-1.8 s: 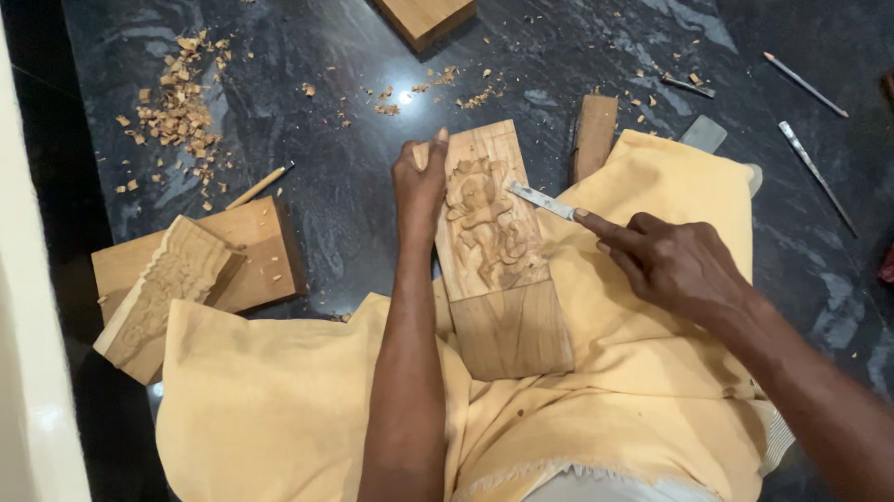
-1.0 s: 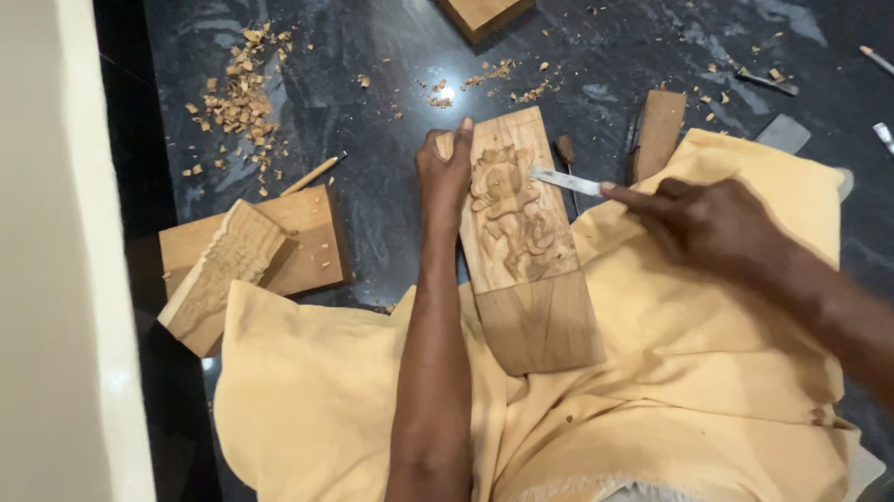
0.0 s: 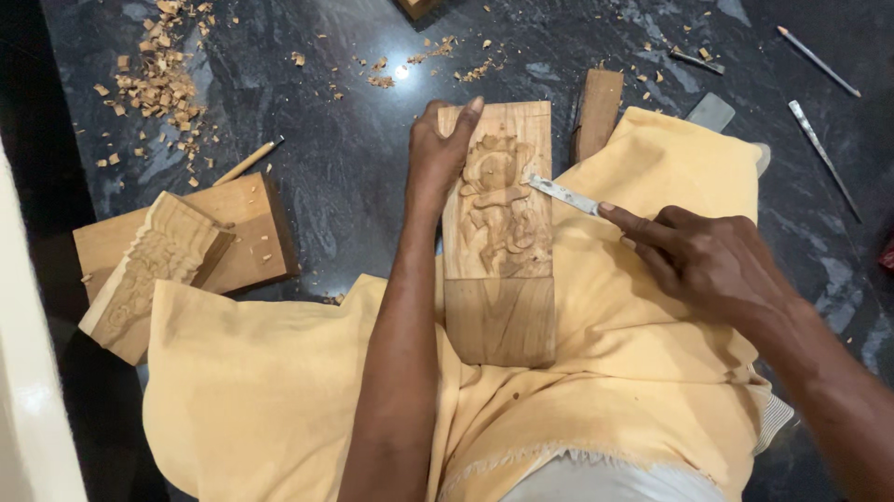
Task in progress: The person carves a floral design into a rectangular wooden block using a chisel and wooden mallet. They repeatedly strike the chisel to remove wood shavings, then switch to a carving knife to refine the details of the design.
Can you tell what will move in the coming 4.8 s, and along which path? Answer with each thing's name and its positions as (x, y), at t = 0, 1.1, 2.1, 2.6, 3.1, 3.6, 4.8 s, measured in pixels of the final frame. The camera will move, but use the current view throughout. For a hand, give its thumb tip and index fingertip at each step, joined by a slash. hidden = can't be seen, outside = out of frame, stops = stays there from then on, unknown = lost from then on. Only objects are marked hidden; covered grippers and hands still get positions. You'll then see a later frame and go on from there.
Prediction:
flat steel carving chisel: (581, 204) (562, 192) (577, 199) (604, 219) (602, 218) (602, 208) (618, 213)
left hand: (478, 101)/(469, 117) (477, 103)/(465, 114) (477, 100)/(470, 114) (480, 99)/(476, 113) (491, 94)/(485, 110) (502, 92)/(489, 106) (504, 91)/(494, 103)
right hand: (639, 246)/(608, 218) (590, 245)/(582, 205) (614, 243)/(600, 204) (649, 274)/(632, 238) (654, 268)/(634, 236) (668, 256)/(636, 223) (678, 258)/(649, 229)

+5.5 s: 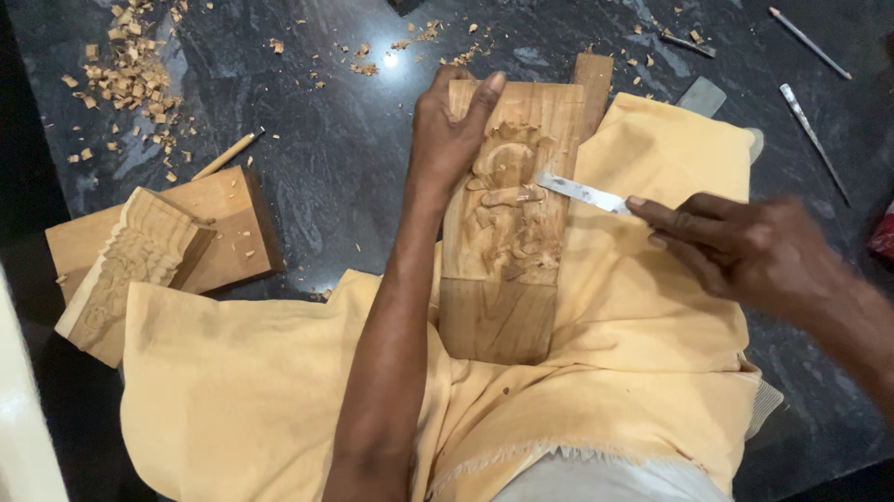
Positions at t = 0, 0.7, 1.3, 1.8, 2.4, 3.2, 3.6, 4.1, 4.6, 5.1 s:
wooden block with carved figure relief: (508, 224) (505, 224) (503, 223) (502, 224) (501, 224) (504, 223) (501, 222) stops
flat steel carving chisel: (602, 199) (602, 213) (591, 204) (615, 192) (578, 216) (584, 212) (578, 212) (564, 188) (588, 194) (575, 203)
left hand: (498, 74)/(483, 91) (493, 77)/(484, 91) (493, 78)/(476, 92) (488, 75)/(478, 88) (488, 77)/(477, 89) (492, 74)/(477, 90) (490, 76)/(473, 94) (466, 70)/(445, 79) (474, 76)/(459, 89) (475, 75)/(463, 92)
right hand: (664, 248)/(635, 216) (652, 267)/(631, 236) (641, 252)/(618, 222) (658, 252)/(648, 215) (607, 276)/(603, 238) (617, 279)/(605, 233) (609, 272)/(599, 229) (605, 244)/(589, 204) (637, 256)/(616, 213) (620, 263)/(599, 221)

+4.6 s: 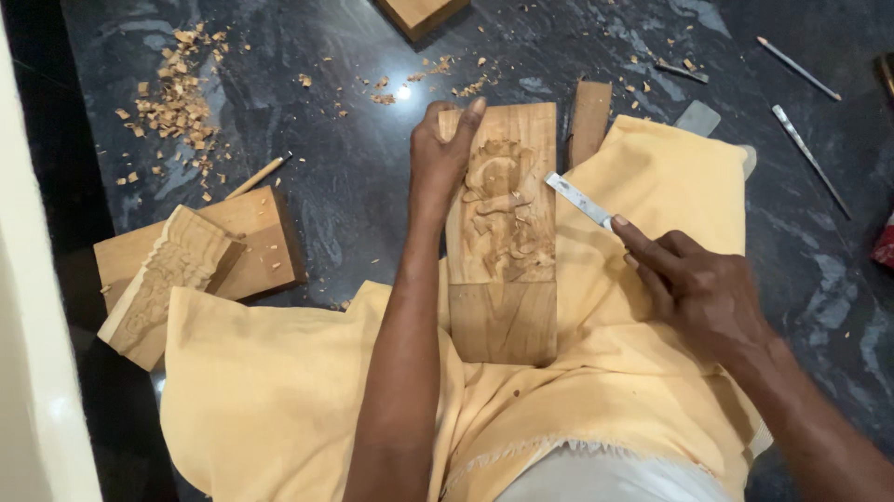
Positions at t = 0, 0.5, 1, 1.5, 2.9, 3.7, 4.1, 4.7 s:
flat steel carving chisel: (591, 209) (579, 218) (572, 213) (611, 179) (569, 202) (586, 212) (593, 192) (594, 206)
left hand: (482, 104)/(469, 115) (483, 103)/(473, 119) (483, 107)/(470, 117) (487, 96)/(483, 118) (473, 81)/(465, 114) (495, 77)/(477, 121) (498, 77)/(479, 120) (491, 80)/(473, 121)
right hand: (640, 267)/(618, 226) (624, 274)/(602, 233) (616, 267)/(596, 225) (652, 232)/(642, 192) (611, 257)/(590, 211) (620, 265)/(607, 224) (639, 236)/(619, 202) (630, 263)/(616, 222)

